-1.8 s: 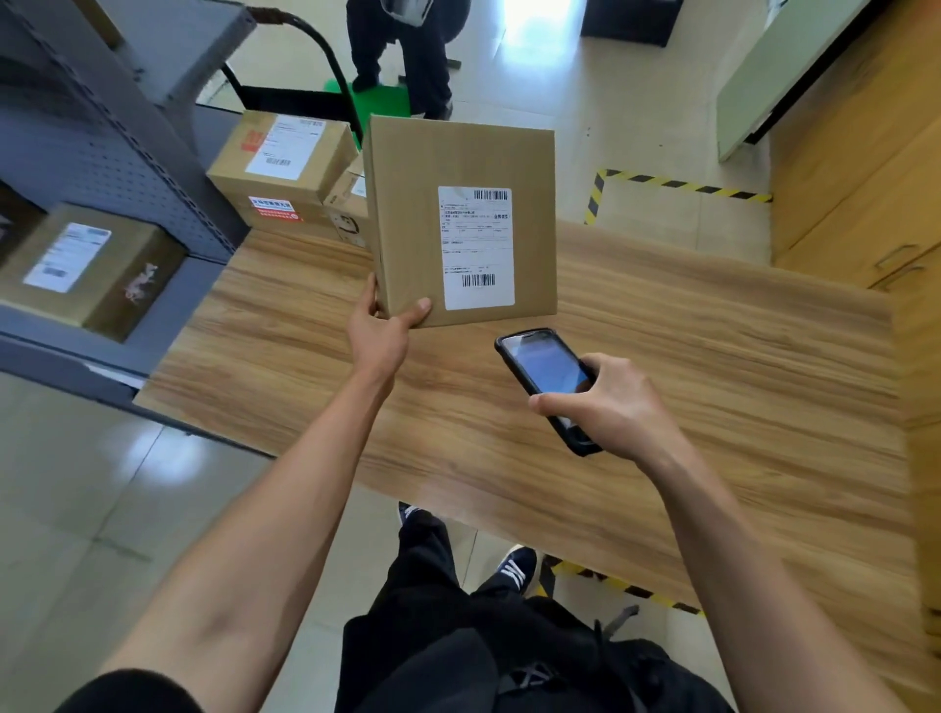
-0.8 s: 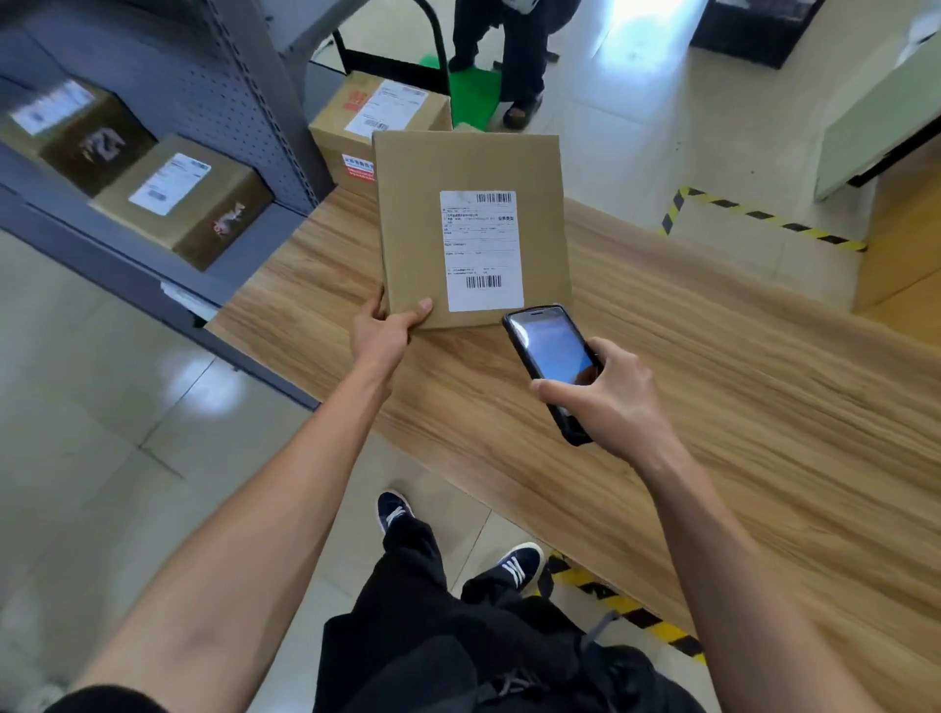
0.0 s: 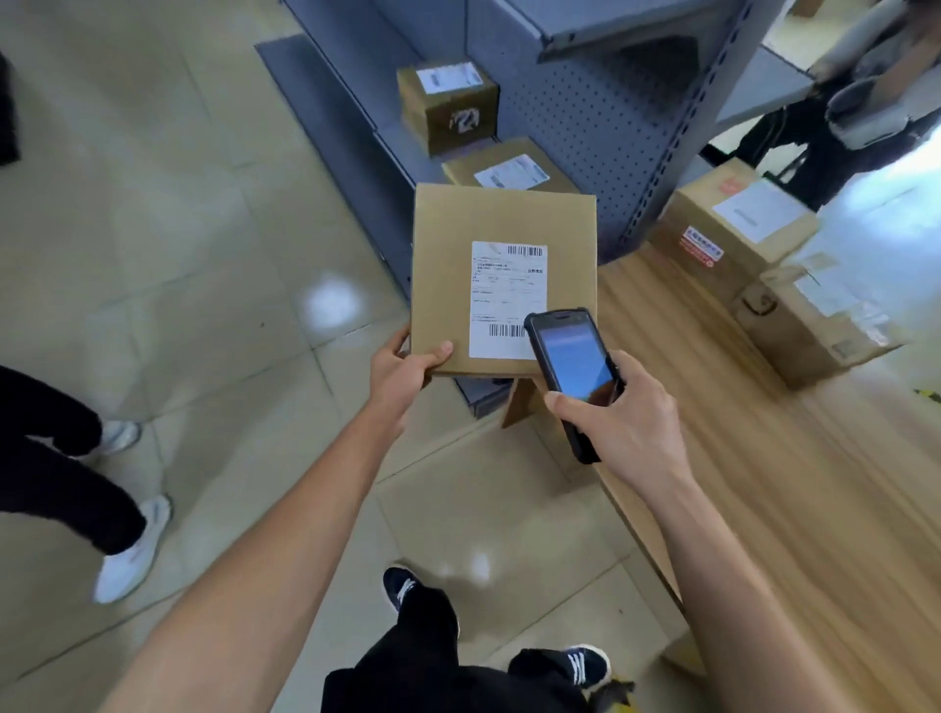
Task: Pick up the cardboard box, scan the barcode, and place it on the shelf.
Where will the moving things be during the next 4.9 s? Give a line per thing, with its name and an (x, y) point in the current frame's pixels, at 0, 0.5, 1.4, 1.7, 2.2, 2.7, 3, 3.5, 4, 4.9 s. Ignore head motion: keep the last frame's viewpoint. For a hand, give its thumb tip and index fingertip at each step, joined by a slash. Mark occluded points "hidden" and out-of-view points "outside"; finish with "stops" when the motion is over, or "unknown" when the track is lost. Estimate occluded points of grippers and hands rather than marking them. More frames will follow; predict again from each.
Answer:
black handheld barcode scanner: (575, 368) (314, 285) (178, 117) (165, 89) (159, 34) (269, 29) (300, 17) (321, 29) (305, 24) (290, 31)
square cardboard box with white label: (504, 279) (257, 225) (132, 130) (126, 112) (138, 55) (249, 25) (301, 35) (347, 57) stops
left hand: (450, 346)/(422, 325) (224, 314)/(205, 302) (115, 194)/(85, 211) (107, 165)/(80, 180) (109, 95)/(92, 103) (211, 46)/(200, 43) (257, 37)/(248, 46) (300, 44)/(301, 52) (304, 37)/(308, 48) (308, 38)/(307, 43)
right hand: (551, 395)/(589, 388) (296, 315)/(329, 293) (171, 142)/(198, 127) (160, 113)/(185, 100) (147, 51)/(175, 45) (250, 32)/(284, 35) (283, 23)/(307, 23) (303, 31)/(326, 37) (288, 23)/(309, 32) (276, 30)/(291, 37)

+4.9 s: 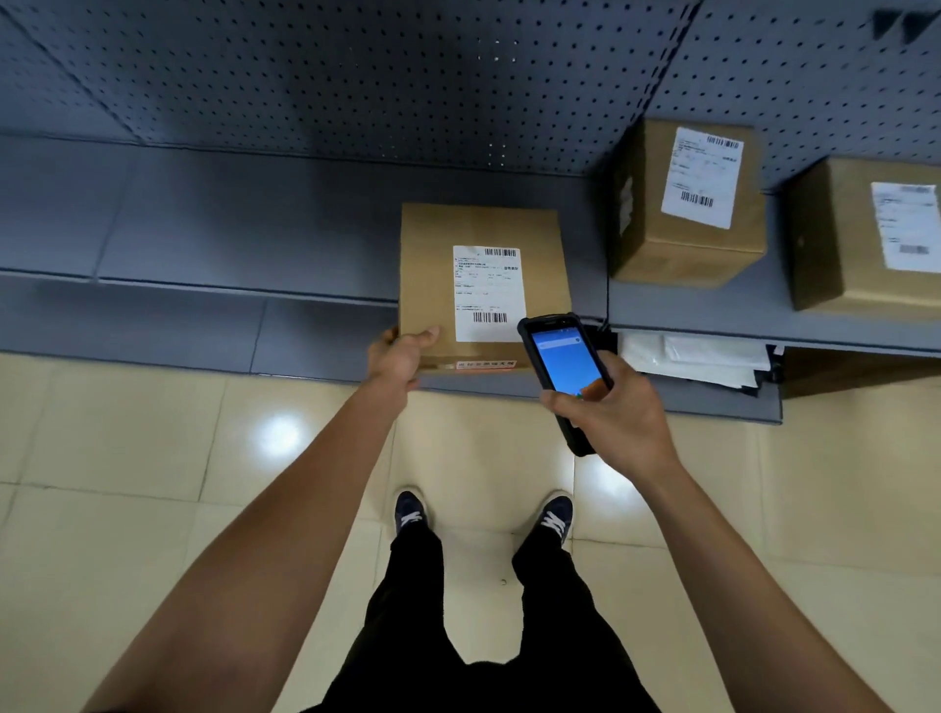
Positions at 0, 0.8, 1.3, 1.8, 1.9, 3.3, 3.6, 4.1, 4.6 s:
black handheld barcode scanner: (568, 370) (500, 355) (525, 328) (539, 306) (538, 307) outside outside outside outside
square cardboard box with white label: (484, 288) (467, 243) (480, 229) (488, 212) (489, 212) (469, 221) (469, 221) (469, 221) hidden
left hand: (438, 327)/(422, 330) (405, 270)/(393, 276) (421, 252)/(402, 264) (433, 233)/(413, 244) (433, 234)/(415, 243) (876, 434)/(871, 381) outside outside outside
right hand: (546, 394)/(573, 376) (476, 372)/(507, 368) (502, 343)/(530, 337) (518, 317)/(546, 314) (516, 319)/(546, 315) outside outside outside outside

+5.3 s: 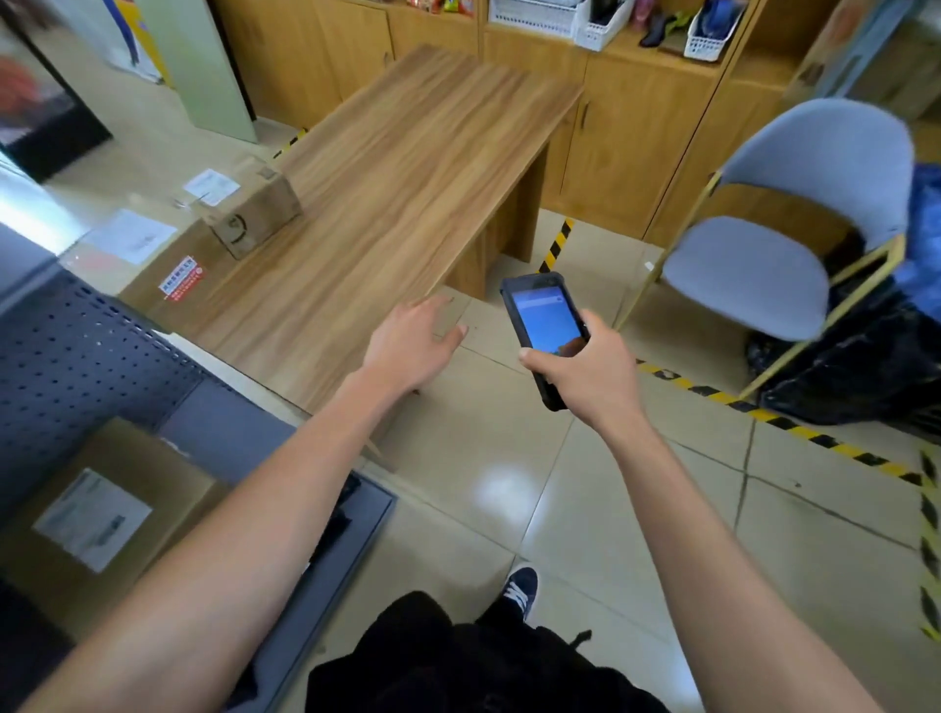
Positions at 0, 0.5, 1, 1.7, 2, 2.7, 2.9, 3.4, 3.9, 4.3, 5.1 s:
black handheld barcode scanner: (547, 328) (525, 238) (489, 157) (412, 124) (369, 133) (314, 148) (313, 147) (313, 138) (317, 128) (315, 126) (317, 110)
small taped cardboard box with QR code: (243, 206) (243, 206) (243, 206) (243, 206) (243, 206) (232, 193) (234, 195) (235, 196) (247, 191) (249, 194) (248, 159)
left hand: (461, 322)/(445, 294) (449, 253)/(432, 235) (428, 183)/(410, 175) (345, 167)/(322, 170) (298, 186)/(272, 192) (220, 203)/(233, 248) (229, 206)/(239, 246) (236, 209)/(224, 252) (231, 201)/(224, 235) (247, 205)/(234, 221) (264, 183)/(222, 191)
right hand: (520, 348)/(558, 338) (505, 258)/(534, 244) (474, 175)/(495, 168) (411, 141)/(422, 130) (372, 148)/(378, 138) (318, 162)/(324, 151) (316, 160)/(320, 150) (317, 149)/(321, 141) (323, 138)/(326, 132) (322, 136)/(323, 129) (328, 116)/(329, 113)

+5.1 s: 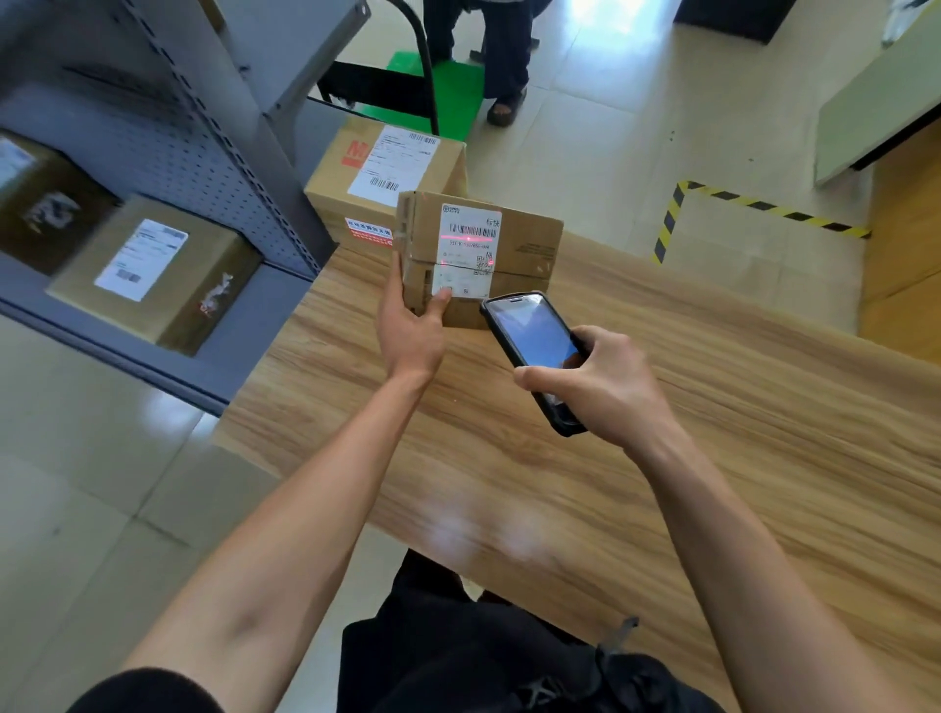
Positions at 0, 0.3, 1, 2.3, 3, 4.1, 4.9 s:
black handheld barcode scanner: (535, 347) (523, 362) (317, 431) outside outside outside outside
small taped cardboard box with QR code: (479, 259) (457, 270) (235, 396) outside outside outside outside
left hand: (447, 292)/(405, 249) (424, 307)/(375, 267) (218, 440)/(173, 426) outside outside outside outside
right hand: (516, 372)/(551, 363) (505, 391)/(540, 376) (311, 474)/(356, 436) outside outside outside outside

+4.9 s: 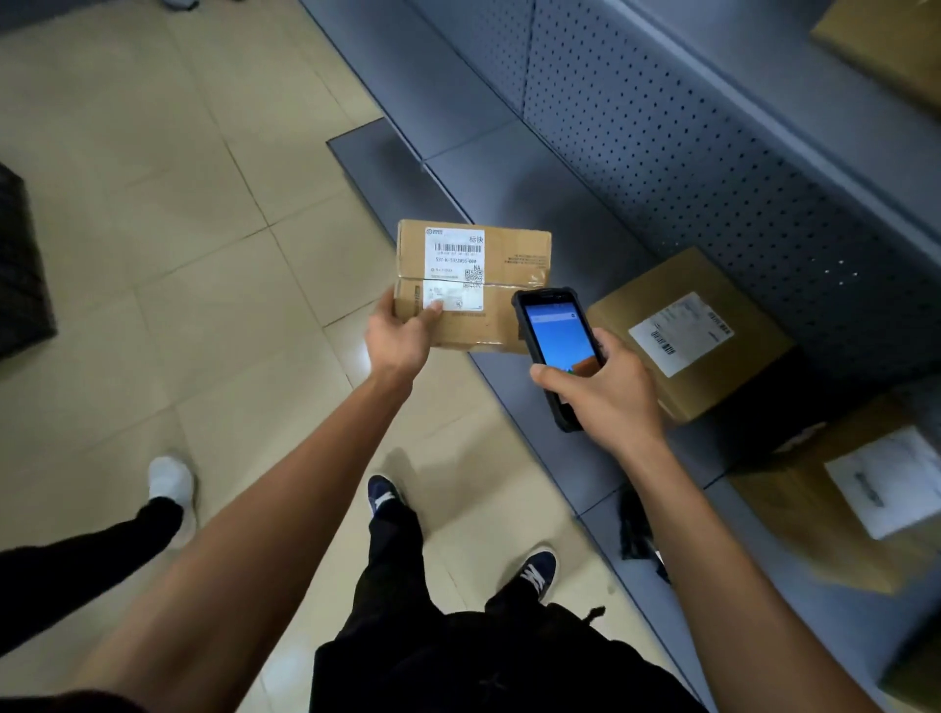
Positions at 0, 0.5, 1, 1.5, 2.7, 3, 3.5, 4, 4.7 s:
black handheld barcode scanner: (560, 344) (480, 256) (526, 242) (519, 249) (545, 229) (554, 233) (546, 229) (536, 253) (568, 654)
small taped cardboard box with QR code: (472, 287) (421, 218) (481, 208) (517, 225) (562, 202) (581, 196) stops
left hand: (435, 303)/(421, 288) (384, 223)/(381, 209) (446, 205)/(442, 195) (487, 220)/(490, 204) (547, 181)/(541, 181) (567, 170)/(561, 176) (553, 166)/(547, 169) (536, 214)/(546, 207) (629, 543)/(677, 532)
right hand: (537, 368)/(568, 359) (454, 269)/(486, 268) (499, 243)/(536, 251) (494, 247)/(522, 258) (526, 226)/(554, 236) (535, 230)/(557, 241) (528, 221)/(557, 236) (512, 242)/(540, 263) (545, 610)/(555, 670)

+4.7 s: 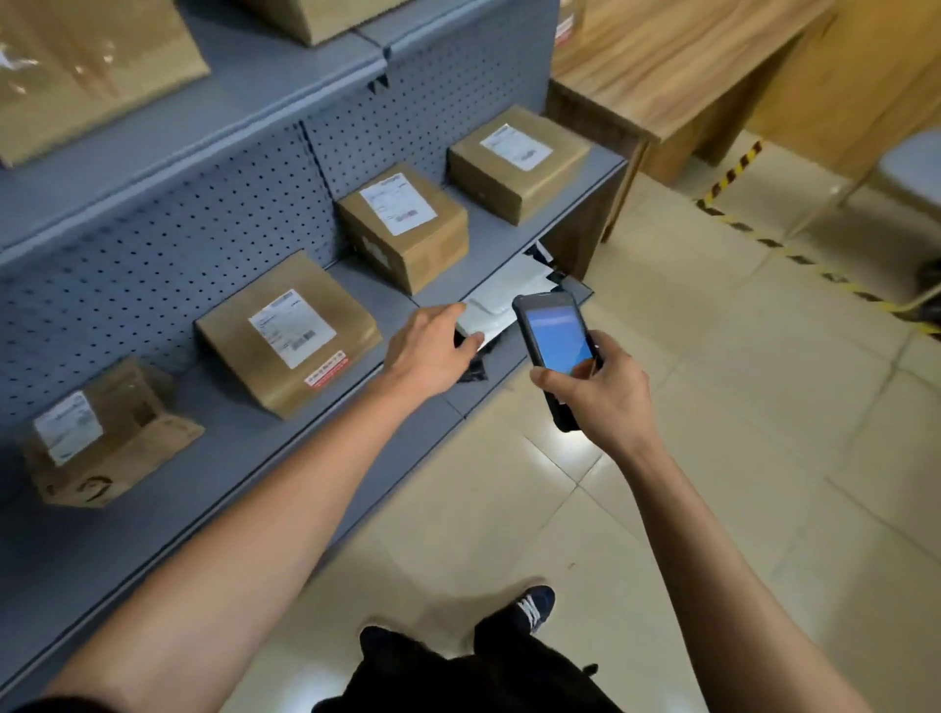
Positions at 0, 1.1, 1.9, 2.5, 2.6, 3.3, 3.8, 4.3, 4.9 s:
black handheld barcode scanner: (559, 347) (815, 153) (919, 50) outside outside outside outside outside outside
cardboard box with red M print: (568, 21) (568, 21) (568, 21) (568, 21) (568, 21) (568, 21) (568, 21) (568, 21) (534, 22)
left hand: (477, 332)/(461, 305) (714, 144)/(697, 131) (820, 60)/(802, 58) (818, 0)/(798, 4) outside outside outside outside outside
right hand: (538, 368)/(571, 354) (789, 168)/(820, 164) (900, 59)/(919, 63) outside outside outside outside outside outside

